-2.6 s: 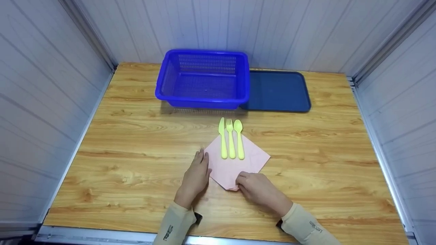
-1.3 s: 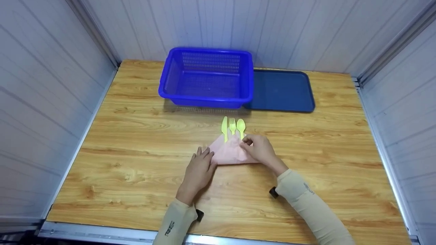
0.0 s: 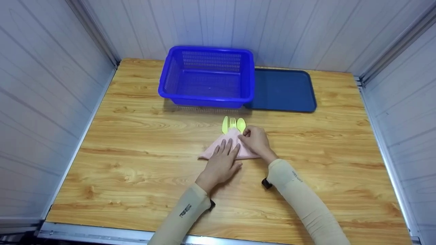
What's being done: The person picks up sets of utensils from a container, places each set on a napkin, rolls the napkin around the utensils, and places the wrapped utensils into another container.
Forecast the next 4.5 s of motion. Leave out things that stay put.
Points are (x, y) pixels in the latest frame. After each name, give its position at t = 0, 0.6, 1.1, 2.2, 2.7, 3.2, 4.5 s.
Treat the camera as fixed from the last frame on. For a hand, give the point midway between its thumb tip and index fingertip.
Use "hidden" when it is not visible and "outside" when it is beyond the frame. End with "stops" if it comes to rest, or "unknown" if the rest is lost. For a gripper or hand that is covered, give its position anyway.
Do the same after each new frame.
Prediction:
right hand: (240, 135) (241, 134) (264, 149) (257, 150) (247, 145) (238, 150) (226, 151)

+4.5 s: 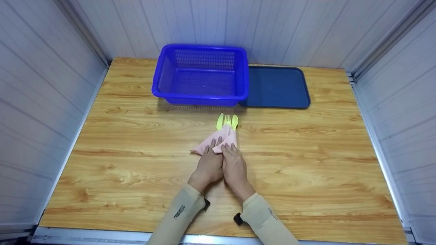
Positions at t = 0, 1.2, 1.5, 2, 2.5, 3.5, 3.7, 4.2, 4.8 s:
left hand: (224, 151) (198, 149) (200, 147) (222, 143) (226, 142) (227, 147) (229, 148) (228, 146) (226, 145)
right hand: (221, 149) (218, 151) (219, 150) (219, 151) (225, 149) (237, 146) (235, 147) (231, 146) (231, 144)

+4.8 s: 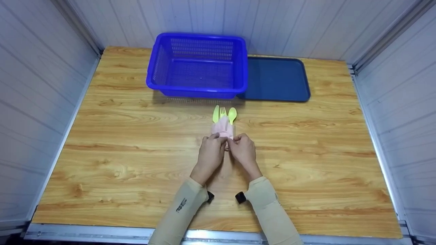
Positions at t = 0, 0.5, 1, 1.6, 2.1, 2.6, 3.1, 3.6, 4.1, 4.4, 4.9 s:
pink napkin: (223, 132) (223, 134) (223, 135) (222, 137) (223, 138) (225, 103) (224, 80) (221, 72) (221, 75) stops
yellow-green plastic cutlery set: (223, 115) (223, 115) (221, 115) (221, 116) (223, 113) (225, 78) (224, 59) (222, 56) (221, 63) stops
left hand: (224, 139) (217, 135) (216, 136) (214, 138) (215, 139) (216, 105) (216, 80) (214, 73) (213, 76) (214, 82) (213, 86)
right hand: (229, 138) (230, 137) (230, 137) (227, 140) (230, 142) (232, 108) (231, 81) (227, 73) (226, 75) (227, 77) (227, 79)

